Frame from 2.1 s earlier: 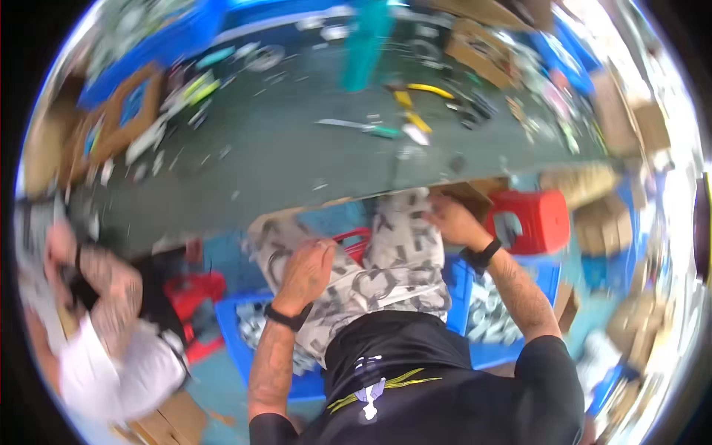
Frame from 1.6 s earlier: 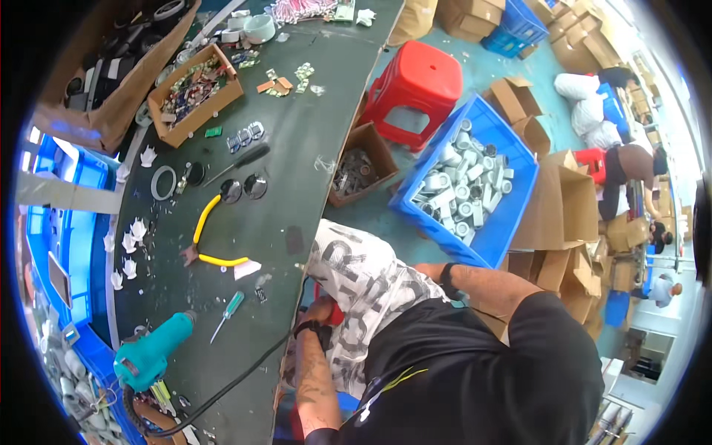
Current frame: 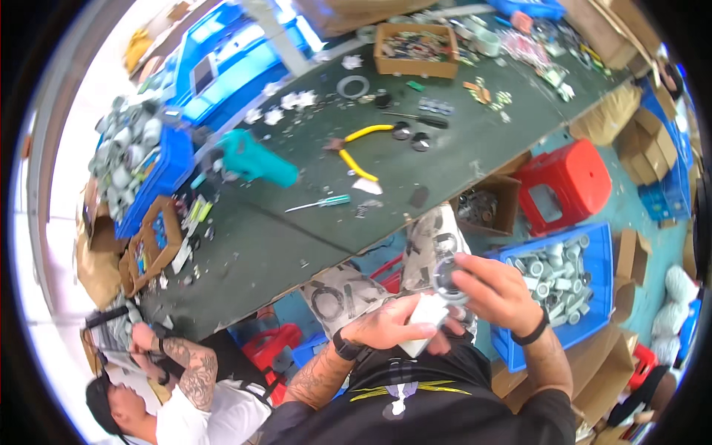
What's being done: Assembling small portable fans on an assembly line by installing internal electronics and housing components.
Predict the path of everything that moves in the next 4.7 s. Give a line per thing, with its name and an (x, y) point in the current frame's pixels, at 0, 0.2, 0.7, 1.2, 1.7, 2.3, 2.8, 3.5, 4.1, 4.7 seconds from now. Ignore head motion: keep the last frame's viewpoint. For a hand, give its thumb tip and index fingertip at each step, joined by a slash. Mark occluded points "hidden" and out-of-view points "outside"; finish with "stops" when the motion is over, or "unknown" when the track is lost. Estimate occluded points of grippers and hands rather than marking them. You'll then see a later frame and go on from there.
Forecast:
pale green handheld fan: (432, 311) (357, 315) (175, 395) (223, 251) (180, 278) (245, 240) (248, 238) (162, 360) (188, 390) (258, 247)
teal electric screwdriver: (256, 159) (256, 159) (256, 159) (291, 149) (279, 152) (297, 149) (306, 148) (276, 154) (283, 154) (269, 146)
left hand: (430, 322)/(448, 305) (369, 339)/(382, 318) (218, 392)/(196, 356) (223, 262)/(234, 238) (186, 312)/(205, 299) (255, 255)/(251, 230) (254, 254)/(254, 230) (186, 353)/(191, 347) (186, 362)/(227, 368) (241, 254)/(269, 244)
right hand: (474, 293)/(463, 272) (395, 297)/(363, 289) (377, 164)/(380, 127) (396, 162)/(396, 137) (386, 164)/(385, 141) (397, 161)/(395, 139) (397, 163)/(395, 141) (379, 169)/(376, 148) (387, 167)/(382, 147) (340, 204)/(330, 190)

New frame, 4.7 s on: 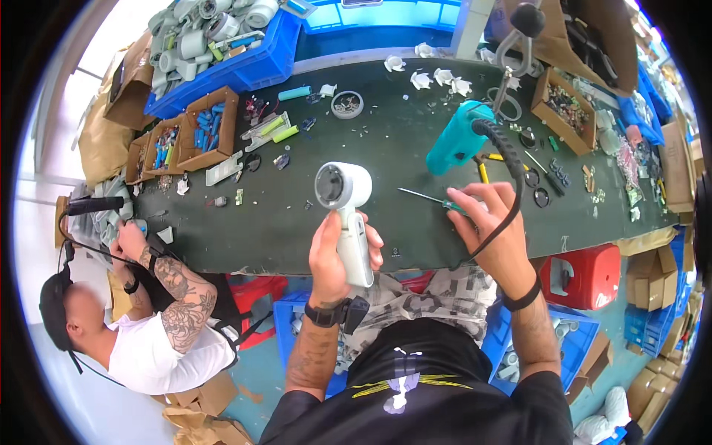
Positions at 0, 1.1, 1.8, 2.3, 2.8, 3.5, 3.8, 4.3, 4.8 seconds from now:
pale green handheld fan: (348, 215) (347, 207) (348, 210) (349, 215) (353, 215) (369, 218) (367, 215) (378, 213) (354, 207)
small green-handled screwdriver: (443, 202) hidden hidden (382, 226) (380, 231) hidden hidden hidden hidden
narrow grey side strip: (366, 247) (363, 239) (364, 241) (361, 247) (364, 249) (365, 256) (370, 251) (353, 270) (519, 292)
left hand: (325, 214)/(360, 216) (328, 207)/(361, 204) (324, 209)/(360, 211) (330, 212)/(362, 216) (336, 214)/(363, 219) (350, 214)/(373, 228) (352, 213)/(373, 223) (357, 206)/(379, 226) (335, 201)/(361, 211)
right hand: (459, 217)/(460, 200) (456, 226)/(453, 212) (439, 308)/(438, 300) (389, 232)/(386, 225) (385, 235)/(394, 241) (380, 240)/(386, 244) (381, 238)/(386, 246) (372, 257)/(378, 269) (525, 291)/(521, 300)

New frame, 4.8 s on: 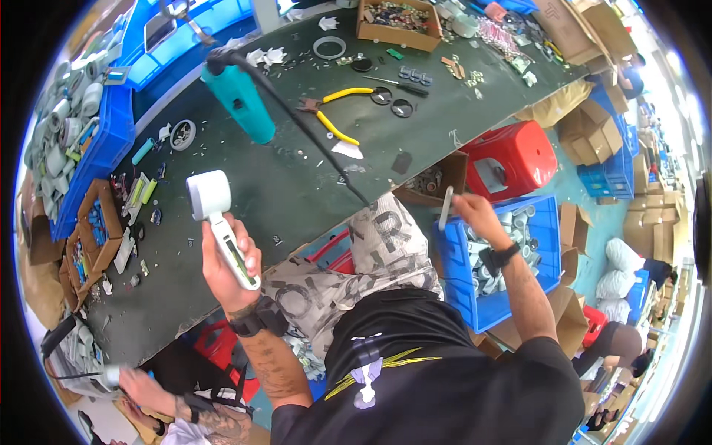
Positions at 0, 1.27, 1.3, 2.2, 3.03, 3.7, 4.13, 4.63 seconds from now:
pale green handheld fan: (220, 222) (328, 261) (327, 259) (312, 257) (300, 306) (310, 261) (237, 242) (200, 224)
narrow grey side strip: hidden hidden hidden hidden hidden hidden (263, 281) (214, 249)
left hand: (203, 227)/(228, 222) (352, 347)/(353, 345) (358, 337)/(356, 335) (354, 302)/(355, 302) (321, 347)/(320, 346) outside (210, 310)/(210, 284) (224, 240)/(208, 222)
right hand: (452, 203)/(454, 214) (343, 294)/(336, 272) (342, 291)/(335, 268) (332, 287)/(324, 266) (326, 329)/(299, 305) (340, 293)/(305, 257) (257, 258)/(239, 241) (227, 235)/(223, 231)

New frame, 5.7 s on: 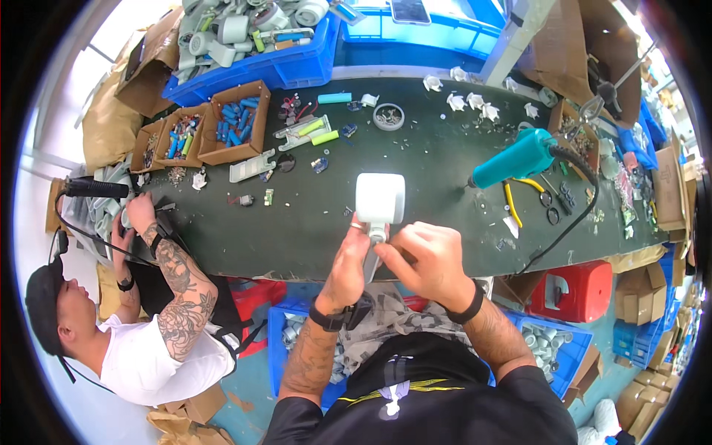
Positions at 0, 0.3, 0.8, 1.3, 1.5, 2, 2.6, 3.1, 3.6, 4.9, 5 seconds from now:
pale green handheld fan: (378, 217) (361, 205) (352, 205) (355, 205) (359, 209) (366, 209) (407, 213) (422, 217) (423, 218) (408, 206) (397, 198)
small green-handled screwdriver: hidden hidden hidden (467, 317) (488, 242) (525, 200) (539, 205) stops
teal electric screwdriver: (514, 159) (514, 159) (514, 159) (514, 159) (514, 159) (514, 159) (530, 180) (518, 229) (543, 277) (541, 257) (547, 255)
narrow grey side strip: (372, 258) (409, 303) (527, 276) hidden hidden hidden hidden hidden hidden hidden hidden
pale green handle cover: hidden hidden hidden hidden hidden (372, 248) (405, 252) (417, 250) (418, 255) (412, 239) (403, 228)
left hand: (361, 232)/(373, 205) (344, 218)/(368, 209) (339, 216)/(361, 203) (337, 213)/(374, 195) (360, 223)/(357, 201) (372, 224)/(363, 207) (408, 220)/(415, 213) (421, 220)/(425, 224) (430, 232)/(429, 228) (423, 220)/(420, 213) (422, 221)/(413, 207)
right hand: (384, 249)/(402, 252) (418, 284)/(428, 286) (536, 289)/(529, 299) (479, 322)/(465, 316) (477, 273)/(472, 243) (523, 217)/(536, 191) (532, 187)/(498, 157) (547, 235)/(489, 209) (517, 307)/(502, 236) (530, 268)/(505, 209) (533, 264)/(510, 206)

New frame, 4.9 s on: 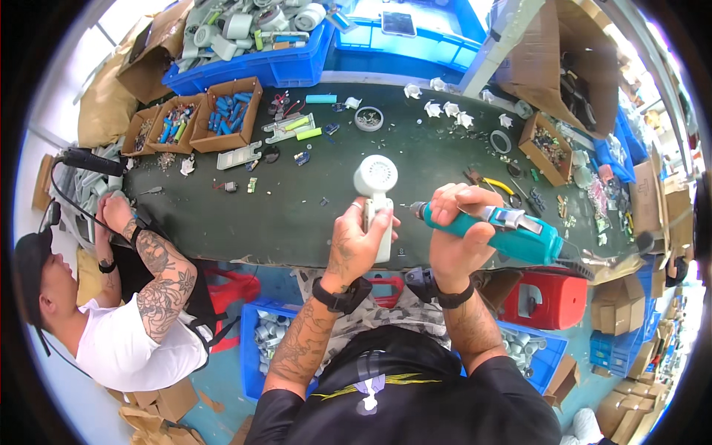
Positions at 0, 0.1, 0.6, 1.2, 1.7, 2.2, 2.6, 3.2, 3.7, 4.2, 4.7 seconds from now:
pale green handheld fan: (377, 200) (367, 193) (367, 189) (367, 118) (410, 206) (407, 203) (408, 205) (391, 196) (352, 98) (387, 194) (375, 205)
teal electric screwdriver: (495, 230) (503, 232) (509, 224) (535, 226) (521, 221) (497, 215) (504, 214) (522, 217) (499, 188) (501, 165) (501, 165)
pale green handle cover: (380, 231) (373, 221) (369, 218) (370, 146) (408, 237) (406, 235) (407, 235) (394, 222) (354, 119) (405, 219) (411, 241)
left hand: (391, 213)/(389, 208) (390, 215)/(383, 202) (392, 218)/(379, 194) (380, 128)/(375, 128) (417, 218)/(417, 221) (415, 217)/(412, 218) (418, 219)/(416, 220) (412, 220)/(402, 199) (369, 117)/(358, 110) (368, 196)/(398, 186) (362, 206)/(393, 193)
right hand: (487, 243)/(464, 195) (490, 241)/(469, 193) (483, 229)/(453, 197) (505, 238)/(481, 204) (506, 264)/(486, 199) (488, 248)/(459, 207) (507, 237)/(472, 201) (519, 236)/(481, 195) (468, 190)/(473, 171) (409, 244)/(433, 207) (399, 252)/(419, 217)

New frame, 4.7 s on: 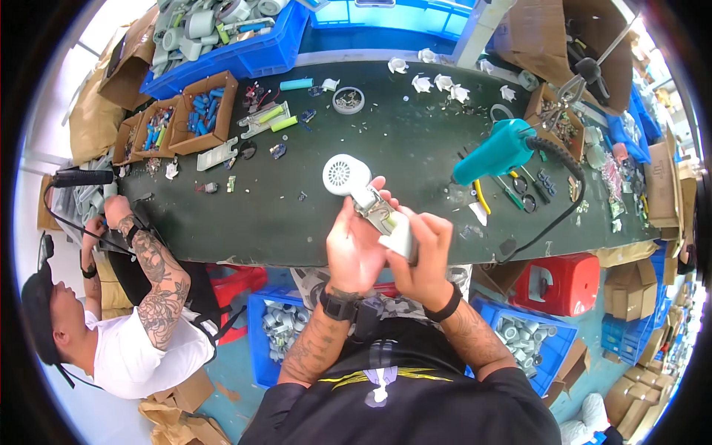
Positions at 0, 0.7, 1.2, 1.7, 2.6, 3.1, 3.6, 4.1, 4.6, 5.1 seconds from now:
pale green handheld fan: (362, 196) (367, 196) (360, 196) (359, 194) (360, 193) (374, 198) (379, 191) (379, 193) (390, 183) (379, 204)
pale green handle cover: (400, 236) (438, 226) (435, 224) (424, 220) (509, 273) hidden hidden hidden hidden hidden
small metal pin: hidden hidden hidden hidden hidden hidden hidden (401, 206) (462, 210) (462, 210)
left hand: (347, 198)/(381, 181) (347, 189)/(385, 179) (366, 223)/(377, 190) (360, 214)/(376, 193) (359, 202)/(373, 184) (354, 205)/(389, 194) (378, 216)/(391, 204) (375, 209)/(384, 200) (386, 208)/(395, 183) (377, 220)/(367, 215)
right hand: (389, 246)/(408, 209) (450, 229)/(435, 196) (447, 226)/(432, 193) (435, 220)/(421, 194) (508, 272)/(505, 267) (438, 290)/(441, 288) (389, 222)/(397, 209) (399, 214)/(408, 206) (401, 211)/(406, 196) (404, 216)/(407, 194)

